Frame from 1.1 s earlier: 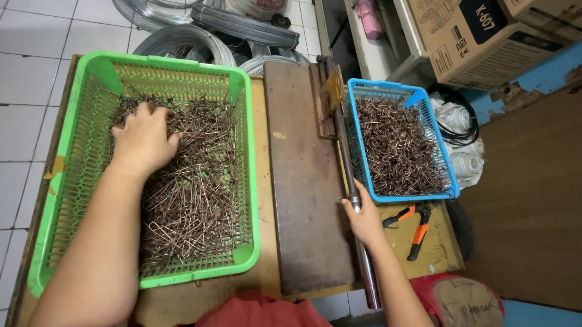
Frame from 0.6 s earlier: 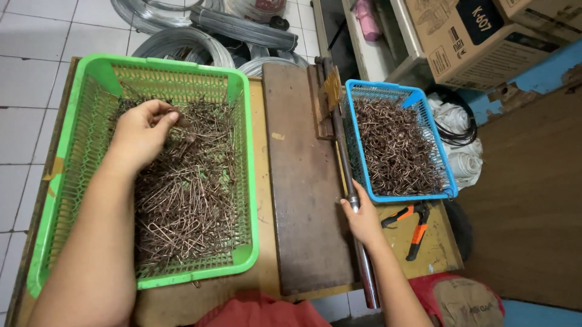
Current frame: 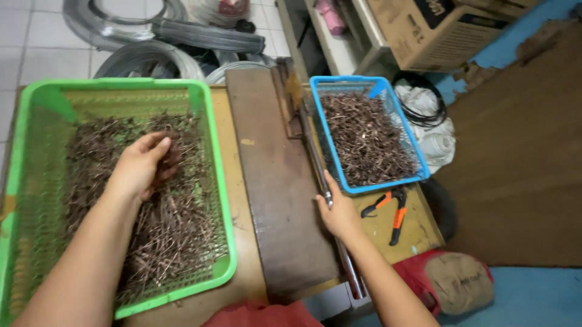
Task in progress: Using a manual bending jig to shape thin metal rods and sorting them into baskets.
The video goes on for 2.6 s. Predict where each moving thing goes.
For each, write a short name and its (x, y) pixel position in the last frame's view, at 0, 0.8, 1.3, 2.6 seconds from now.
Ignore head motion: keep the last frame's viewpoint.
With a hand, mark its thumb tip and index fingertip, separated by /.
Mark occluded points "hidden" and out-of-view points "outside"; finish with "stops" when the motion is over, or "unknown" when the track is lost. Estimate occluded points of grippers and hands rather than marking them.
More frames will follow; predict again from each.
thin copper-colored metal rod: (172, 140) (273, 107) hidden (284, 110)
long steel bending jig lever: (322, 182) (337, 163) (332, 167) (321, 168)
left hand: (169, 140)/(167, 135) (274, 106)/(273, 107) (277, 97)/(275, 89) (277, 111)/(274, 111)
right hand: (319, 198)/(326, 172) (332, 192)/(333, 153) (327, 189)/(329, 154) (318, 198)/(322, 164)

